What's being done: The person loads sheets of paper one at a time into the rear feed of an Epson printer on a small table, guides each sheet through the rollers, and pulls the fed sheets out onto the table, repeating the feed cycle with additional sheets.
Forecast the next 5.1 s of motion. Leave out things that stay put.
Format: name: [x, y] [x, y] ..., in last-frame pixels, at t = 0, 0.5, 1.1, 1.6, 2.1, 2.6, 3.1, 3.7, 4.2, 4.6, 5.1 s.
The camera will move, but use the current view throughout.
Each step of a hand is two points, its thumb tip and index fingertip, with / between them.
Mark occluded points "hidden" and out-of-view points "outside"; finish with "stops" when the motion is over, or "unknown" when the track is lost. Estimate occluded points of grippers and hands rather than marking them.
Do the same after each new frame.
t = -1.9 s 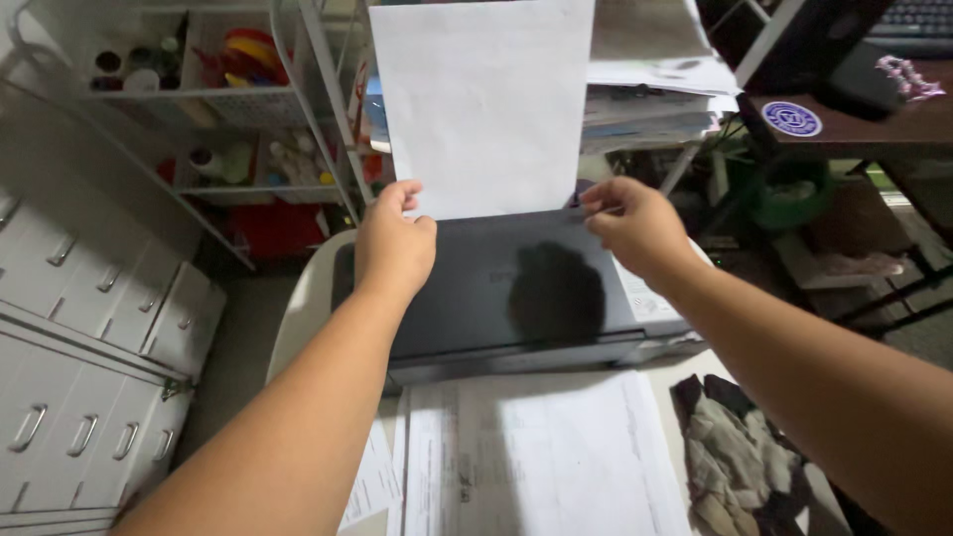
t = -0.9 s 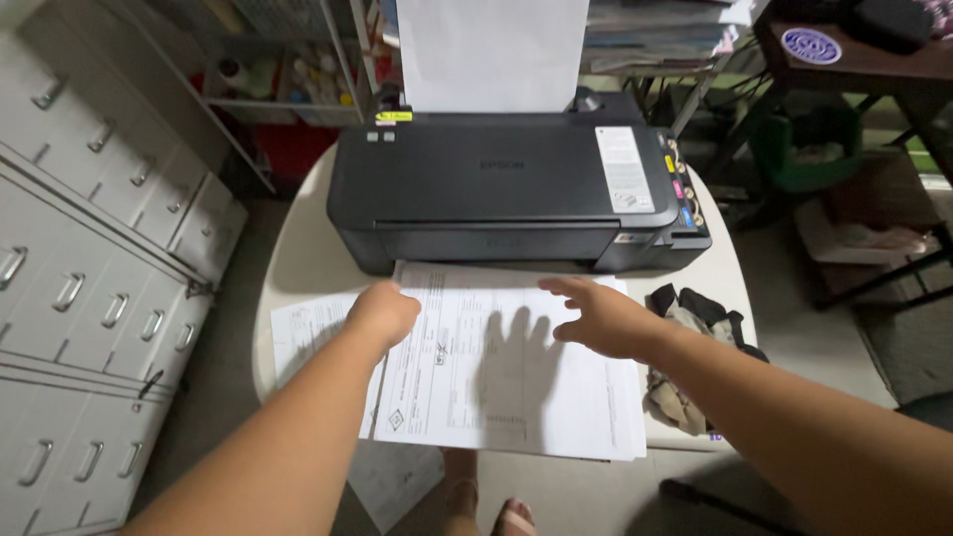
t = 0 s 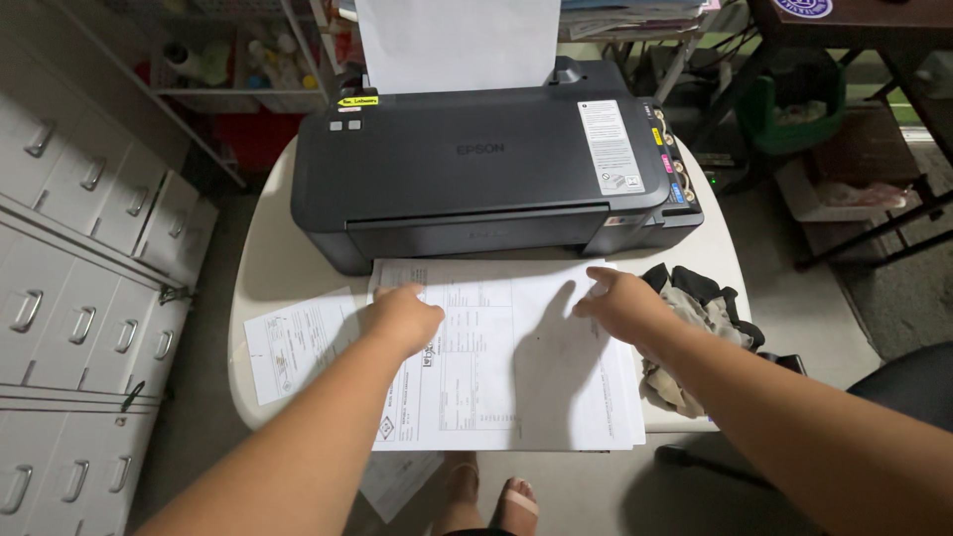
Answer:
printed paper form: [503, 357] [516, 353] [534, 361] [530, 355] [568, 250] [726, 45] outside outside outside outside outside
left hand: [430, 317]/[416, 288] [480, 308]/[465, 296] [495, 305]/[491, 313] [484, 287]/[493, 288] [437, 202]/[441, 213] [438, 91]/[440, 101] [432, 70]/[438, 83] [389, 61]/[399, 78] [379, 64]/[391, 80] [378, 67]/[390, 78] [414, 94]/[424, 105]
right hand: [577, 312]/[589, 270] [585, 303]/[593, 280] [578, 354]/[543, 336] [603, 336]/[584, 307] [674, 256]/[664, 264] [766, 171]/[741, 184] [757, 114]/[747, 120] outside outside outside outside

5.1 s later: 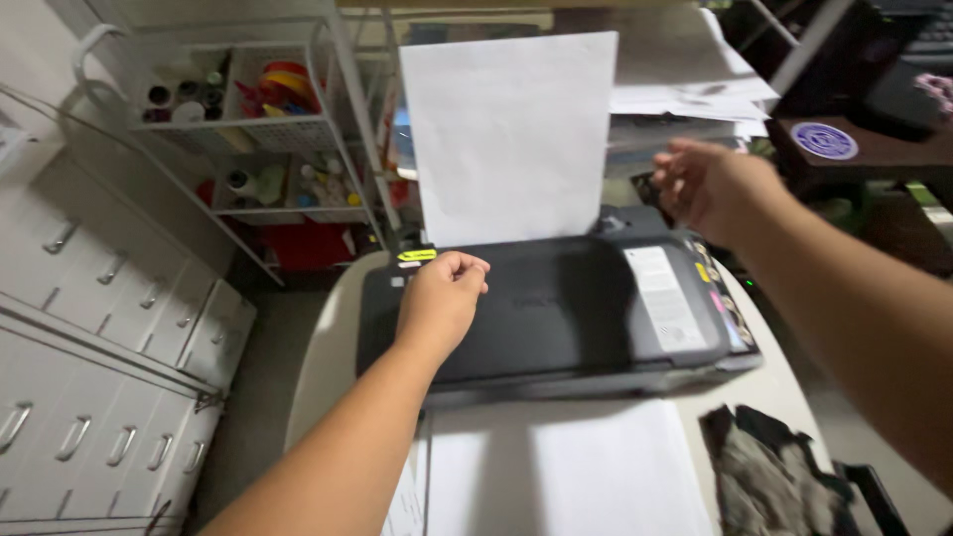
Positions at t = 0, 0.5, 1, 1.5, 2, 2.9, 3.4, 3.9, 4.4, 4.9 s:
white paper sheet: [554, 476] [554, 476] [554, 476] [550, 494] [551, 496] [597, 454] [637, 422] [582, 501] [543, 520] [564, 523]
left hand: [478, 267]/[484, 272] [534, 357]/[524, 359] [464, 451]/[448, 423] [457, 446]/[433, 431] [454, 457]/[446, 457] [578, 391]/[571, 370] [513, 416]/[493, 420] [495, 436]/[485, 428] [478, 442]/[472, 424] [488, 435]/[487, 418]
right hand: [677, 161]/[676, 144] [697, 342]/[680, 342] [677, 460]/[668, 440] [672, 464]/[664, 442] [674, 471]/[666, 444] [688, 407]/[679, 387] [737, 382]/[719, 368] [614, 436]/[599, 403] [521, 445]/[530, 440] [486, 422]/[496, 424]

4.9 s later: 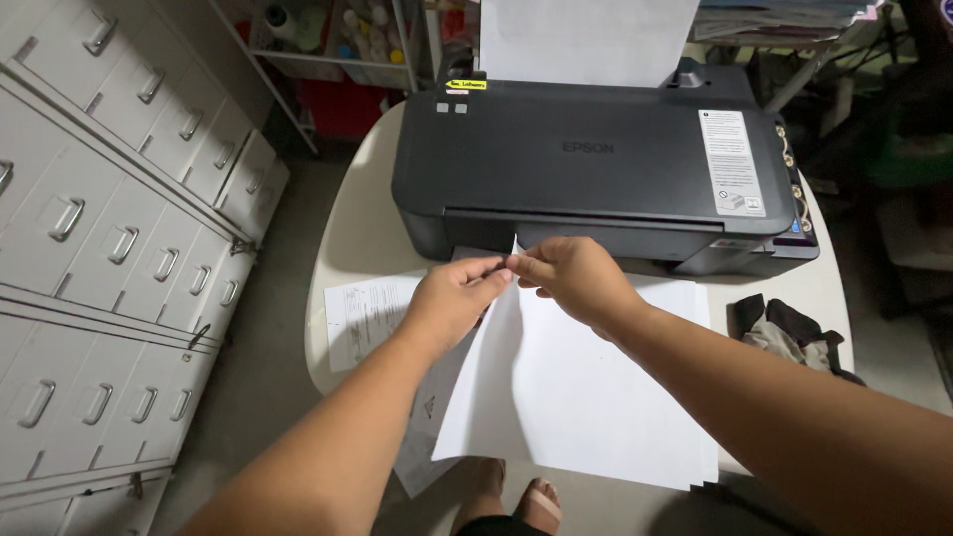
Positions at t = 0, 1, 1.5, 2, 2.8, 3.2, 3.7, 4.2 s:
white paper sheet: [566, 380] [572, 372] [597, 340] [692, 150] outside outside outside outside
left hand: [508, 276]/[507, 267] [505, 266]/[497, 267] [534, 232]/[546, 205] [572, 103]/outside [545, 16]/outside [510, 110]/[501, 92] [490, 22]/[483, 23] outside
right hand: [509, 259]/[516, 271] [542, 254]/[532, 266] [640, 236]/[635, 175] [801, 181]/[775, 163] [853, 69]/[821, 51] [740, 144]/[727, 136] [723, 41]/[715, 46] outside

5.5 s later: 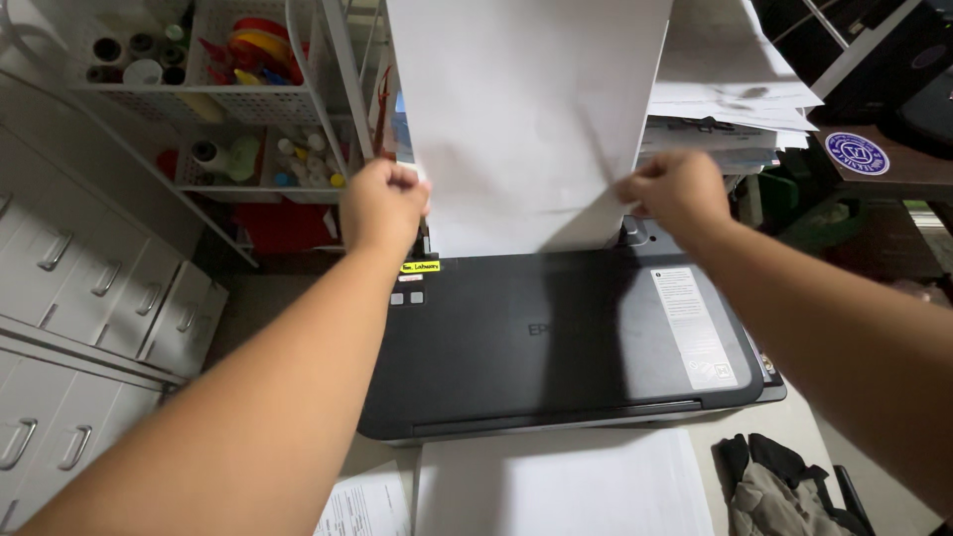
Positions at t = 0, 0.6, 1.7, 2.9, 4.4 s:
white paper sheet: [526, 112] [527, 124] [530, 173] stops
white paper sheet: [554, 488] [554, 488] [554, 488] [535, 499] [542, 406]
left hand: [427, 188]/[419, 188] [432, 224]/[422, 224] [450, 283]/[443, 246] [424, 483]/[422, 448] [515, 429]/[500, 410]
right hand: [621, 190]/[623, 190] [615, 225]/[634, 225] [636, 288]/[640, 236] outside/[600, 463] [667, 467]/[656, 403]

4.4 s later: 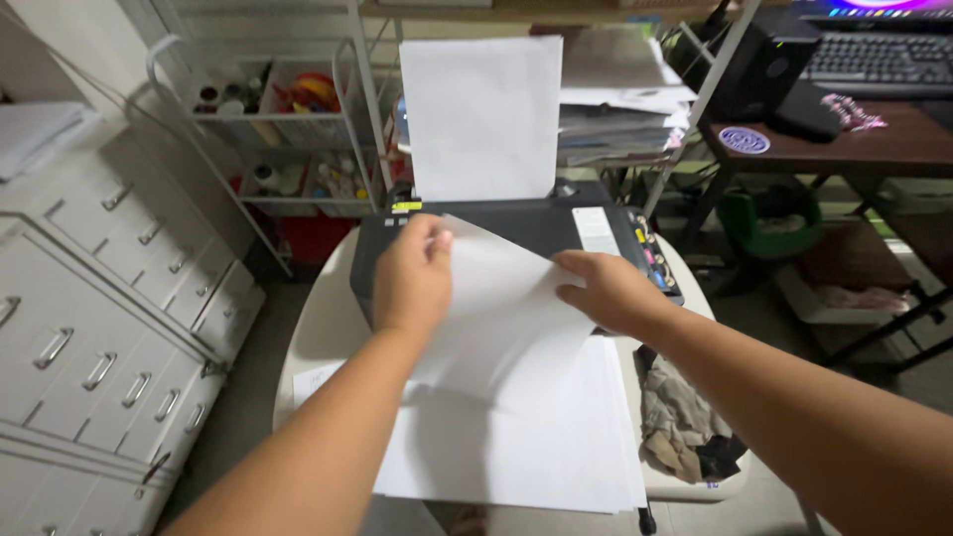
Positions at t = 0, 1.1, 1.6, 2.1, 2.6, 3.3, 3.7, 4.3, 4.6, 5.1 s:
white paper sheet: [499, 313] [542, 248] [527, 185] [536, 178] [523, 136] [522, 133] [496, 82] [488, 55] [492, 51] [490, 65]
left hand: [447, 235]/[441, 231] [498, 222]/[513, 199] [463, 175]/[466, 165] [446, 164]/[449, 167] [441, 163]/[432, 165] [440, 207]/[436, 204] [421, 163]/[417, 167] [417, 111]/[410, 104] [414, 88]/[409, 85] [416, 96]/[409, 94]
right hand: [558, 291]/[554, 256] [635, 239]/[641, 199] [660, 198]/[638, 184] [603, 230]/[596, 221] [602, 167]/[594, 166] [584, 231]/[584, 227] [570, 169]/[571, 176] [557, 115]/[560, 116] [555, 92]/[564, 94] [554, 96]/[560, 101]

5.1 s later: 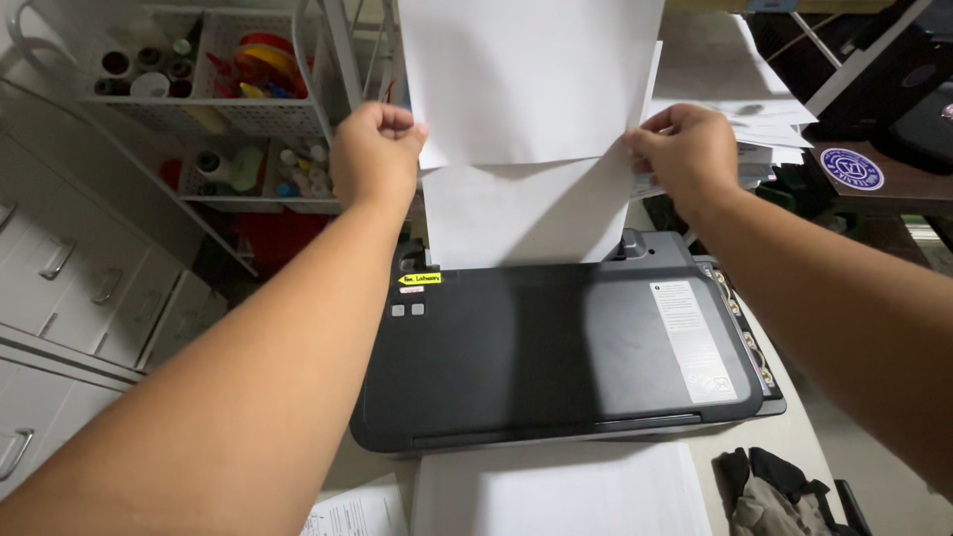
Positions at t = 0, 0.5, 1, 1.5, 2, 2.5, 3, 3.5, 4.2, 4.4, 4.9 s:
white paper sheet: [529, 71] [536, 101] [534, 128] [534, 159] [534, 159] [529, 191] stops
white paper sheet: [551, 494] [551, 494] [551, 494] [551, 494] [551, 494] [551, 494] [551, 494] [551, 494] outside outside outside
left hand: [423, 131]/[412, 128] [430, 187]/[418, 187] [434, 237]/[422, 223] [435, 225]/[421, 213] [427, 232]/[416, 210] [462, 302]/[454, 288] [468, 425]/[460, 439] [440, 499]/[418, 474] [444, 513]/[425, 470] [448, 520]/[428, 478] [476, 531]/[471, 524]
right hand: [630, 134]/[637, 141] [624, 198]/[632, 200] [615, 239]/[633, 243] [624, 244]/[644, 216] [621, 245]/[640, 207] [632, 308]/[628, 286] [660, 485]/[645, 458] outside/[625, 476] outside/[595, 482] outside/[597, 483] outside/[605, 476]

